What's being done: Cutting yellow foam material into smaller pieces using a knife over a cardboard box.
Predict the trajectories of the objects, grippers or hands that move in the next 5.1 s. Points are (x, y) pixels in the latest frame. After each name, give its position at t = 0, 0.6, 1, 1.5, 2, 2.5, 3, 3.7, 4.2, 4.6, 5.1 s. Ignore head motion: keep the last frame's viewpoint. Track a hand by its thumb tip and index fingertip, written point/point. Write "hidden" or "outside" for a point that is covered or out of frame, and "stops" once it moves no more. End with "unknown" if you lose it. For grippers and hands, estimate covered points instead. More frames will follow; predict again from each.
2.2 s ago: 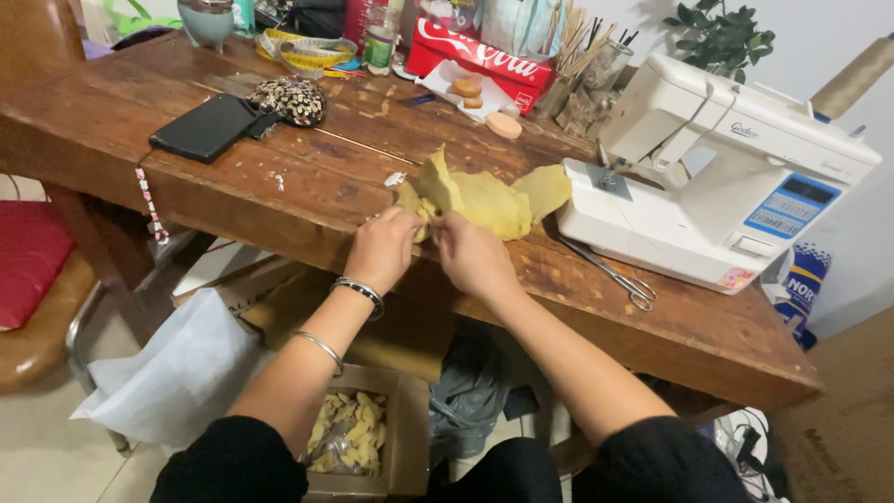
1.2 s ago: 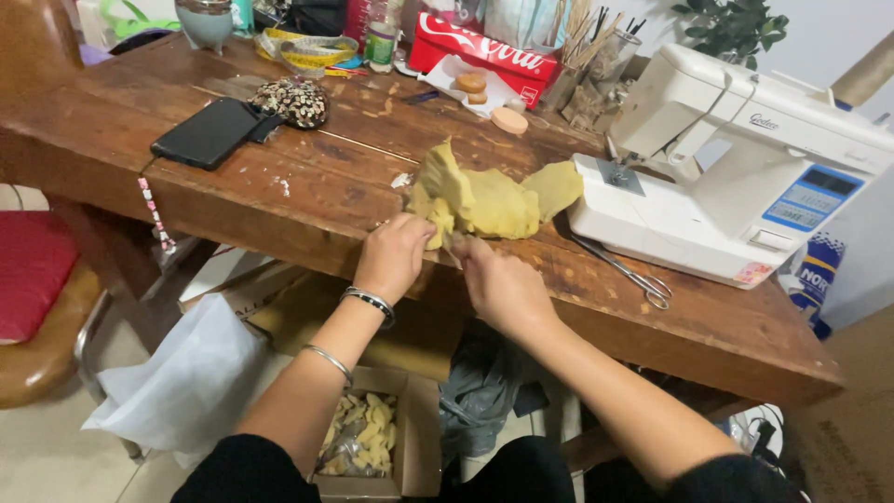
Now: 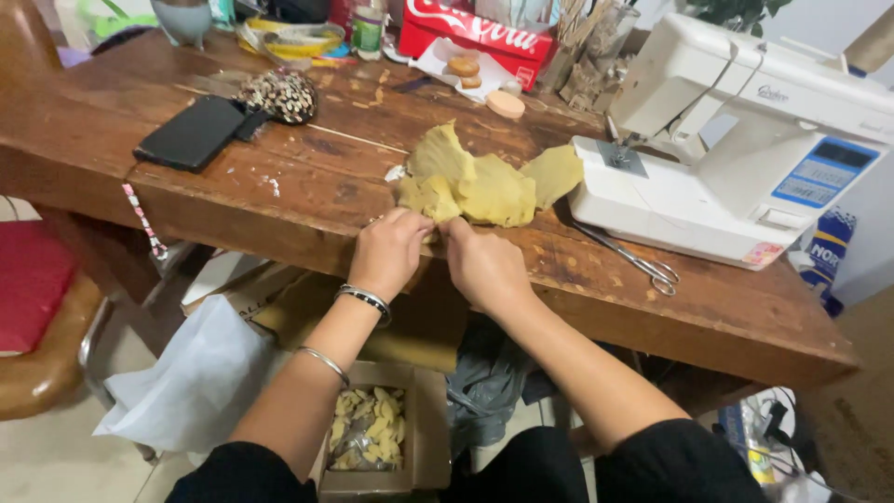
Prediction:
metal knife: hidden hidden (460, 267) (447, 253) (451, 227) (574, 251) stops
metal scissors: (629, 257) (629, 257) (629, 257) (629, 257) (629, 257) (629, 257) (622, 254) (715, 320) (473, 407) (435, 399) (385, 447)
broad yellow foam piece: (430, 207) (426, 207) (445, 230) (429, 217) (339, 159) (340, 197) (366, 325) (379, 400) (416, 454) (384, 445) (343, 428)
left hand: (425, 230)/(429, 229) (420, 228)/(423, 224) (425, 228)/(425, 225) (406, 200)/(402, 198) (313, 147)/(309, 143) (302, 206)/(300, 203) (328, 334)/(322, 330) (341, 404)/(350, 402) (388, 445)/(387, 442) (398, 452)/(380, 423) (352, 431)/(338, 429)
right hand: (450, 243)/(450, 236) (444, 231)/(445, 224) (491, 302)/(488, 288) (490, 284)/(486, 275) (512, 261)/(496, 238) (620, 279)/(604, 255) (661, 280)/(648, 264) (745, 370)/(748, 343) (449, 450)/(455, 432) (401, 433)/(414, 423) (376, 479)/(381, 471)

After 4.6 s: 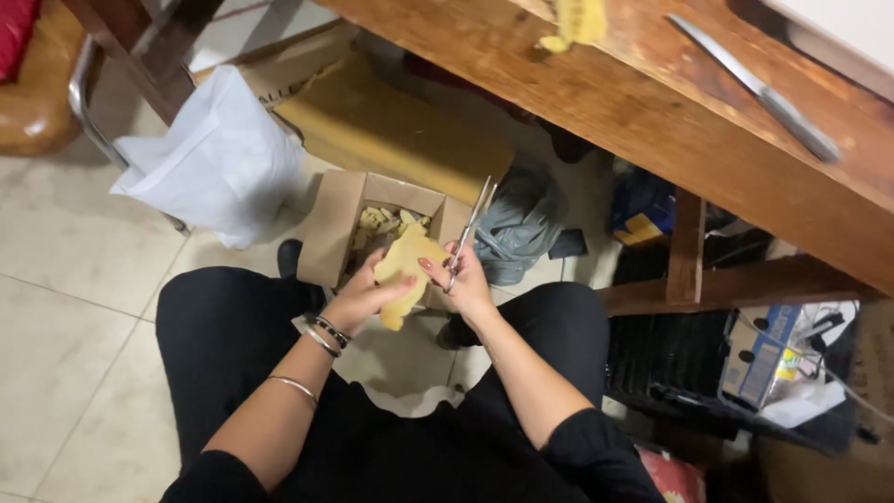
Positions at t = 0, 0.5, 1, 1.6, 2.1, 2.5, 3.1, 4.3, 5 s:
metal scissors: (468, 235) (406, 272) stops
broad yellow foam piece: (405, 270) (363, 244) (366, 250) (353, 247) (372, 260) (363, 253) (365, 245) (374, 258) (357, 251)
left hand: (420, 280)/(404, 247) (372, 249)/(358, 244) (378, 251)/(358, 251) (351, 248)/(330, 245) (369, 255)/(360, 250) (357, 247)/(343, 239) (368, 241)/(350, 238) (373, 256)/(362, 250) (357, 249)/(342, 244)
right hand: (425, 262)/(441, 255) (393, 300)/(399, 294) (387, 292)/(396, 301) (387, 299)/(398, 308) (391, 305)/(407, 297) (392, 303)/(407, 304) stops

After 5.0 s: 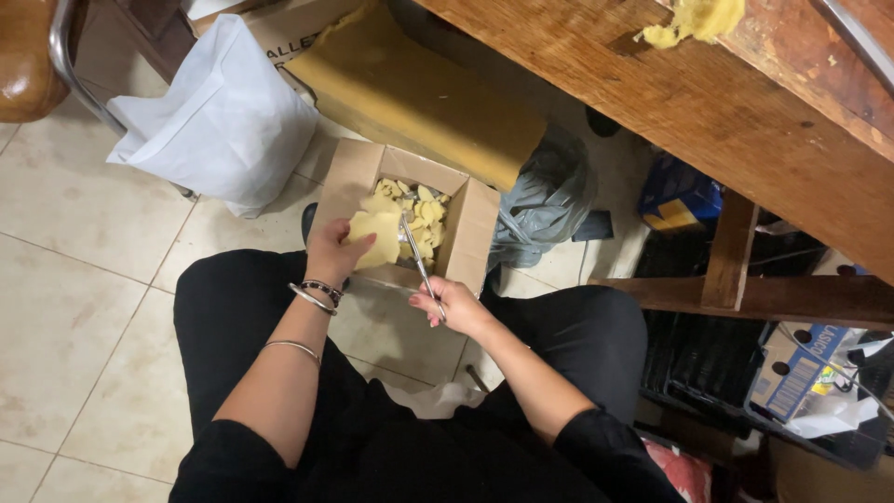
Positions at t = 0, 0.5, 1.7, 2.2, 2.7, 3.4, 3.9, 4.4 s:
metal scissors: (420, 265) (423, 274) (462, 245) (425, 261) (425, 264) stops
broad yellow foam piece: (374, 235) (391, 259) (418, 243) (394, 237) (379, 230) (385, 237) (394, 248) (378, 239)
left hand: (374, 233)/(358, 225) (394, 249)/(379, 245) (418, 253)/(411, 246) (391, 247)/(380, 246) (377, 239)/(367, 250) (384, 244)/(370, 241) (386, 252)/(370, 233) (370, 233)/(350, 221)
right hand: (411, 298)/(422, 303) (413, 309)/(427, 299) (437, 254)/(436, 260) (412, 291)/(426, 295) (416, 294)/(420, 302) stops

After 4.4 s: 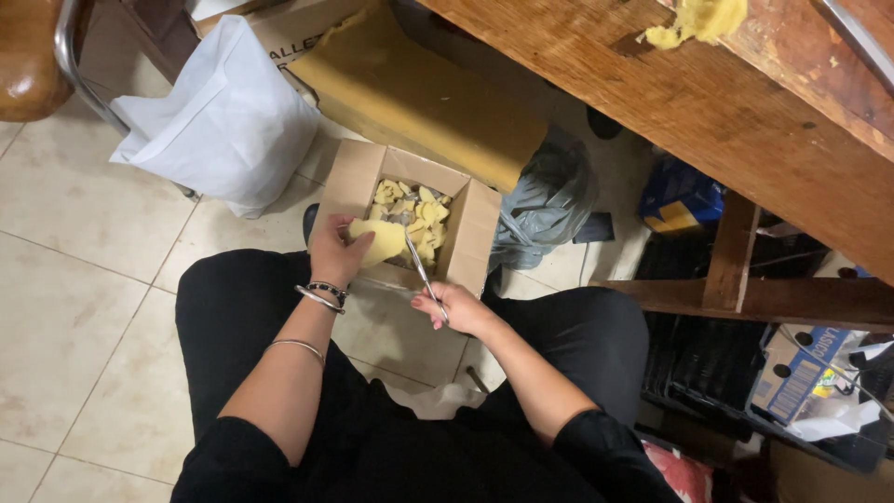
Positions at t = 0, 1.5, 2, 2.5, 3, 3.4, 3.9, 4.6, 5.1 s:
metal scissors: (420, 268) (420, 276) (422, 280) (416, 275) (419, 285) (414, 277) (419, 274) (413, 278) (418, 287)
left hand: (371, 234)/(351, 222) (382, 240)/(364, 229) (387, 241)/(366, 226) (387, 251)/(367, 234) (401, 256)/(383, 238) (392, 252)/(374, 232) (387, 242)/(368, 230) (396, 246)/(373, 237) (391, 249)/(368, 237)

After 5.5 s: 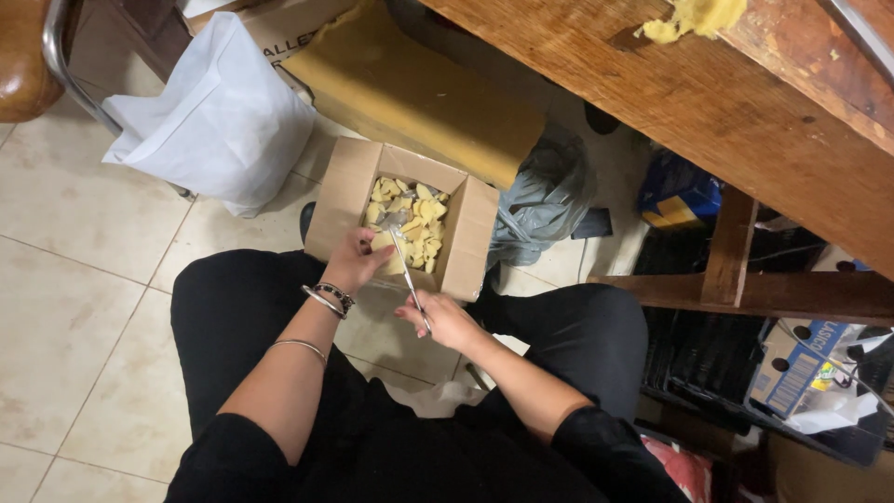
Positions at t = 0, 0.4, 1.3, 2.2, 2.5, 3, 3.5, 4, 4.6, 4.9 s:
metal scissors: (409, 279) (412, 274) (413, 281) (413, 277) (411, 280) (414, 283) (411, 283) (411, 277) (423, 282) (471, 234)
left hand: (394, 247)/(375, 238) (400, 249)/(384, 233) (386, 259)/(372, 243) (390, 244)/(386, 236) (386, 248)/(374, 233) (397, 253)/(390, 242) (389, 246)/(376, 232) (399, 250)/(394, 241) (386, 235)/(379, 232) (470, 198)/(469, 194)
right hand: (399, 309)/(408, 315) (404, 302)/(410, 311) (401, 306)/(410, 316) (403, 304)/(410, 313) (399, 307)/(410, 316) (404, 316)/(410, 310) (399, 310)/(410, 319) (402, 310)/(406, 311) (415, 292)/(423, 327) (449, 245)/(442, 266)

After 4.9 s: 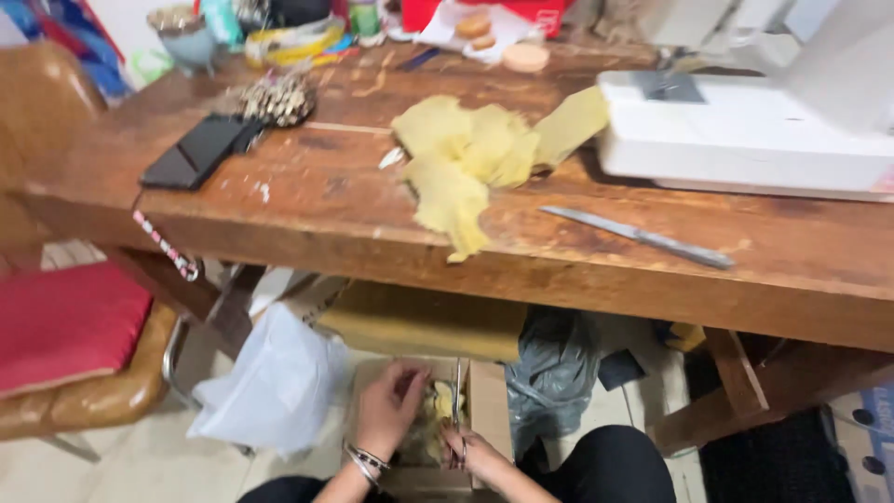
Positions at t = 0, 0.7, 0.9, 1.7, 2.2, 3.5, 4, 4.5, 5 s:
metal scissors: (458, 408) (468, 396) (467, 400) (443, 436) (437, 444) (436, 456) (433, 439) (437, 440) (439, 458)
yellow foam piece with a ragged tail: (447, 203) (444, 225) (424, 272) (414, 437) (418, 440) (410, 448) (411, 423) (413, 428) (412, 438)
left hand: (422, 377)/(423, 375) (414, 210)/(444, 187) (387, 276)/(415, 237) (410, 426)/(409, 423) (412, 430)/(407, 430) (413, 441)/(404, 427) (418, 428)/(419, 426) (410, 419)/(386, 414) (408, 440)/(398, 437)
right hand: (442, 423)/(442, 445) (451, 419)/(461, 431) (452, 426)/(458, 437) (439, 472)/(449, 466) (432, 471)/(444, 481) (431, 487)/(445, 493) (436, 463)/(439, 491) (430, 466)/(440, 482) (431, 481)/(444, 495)

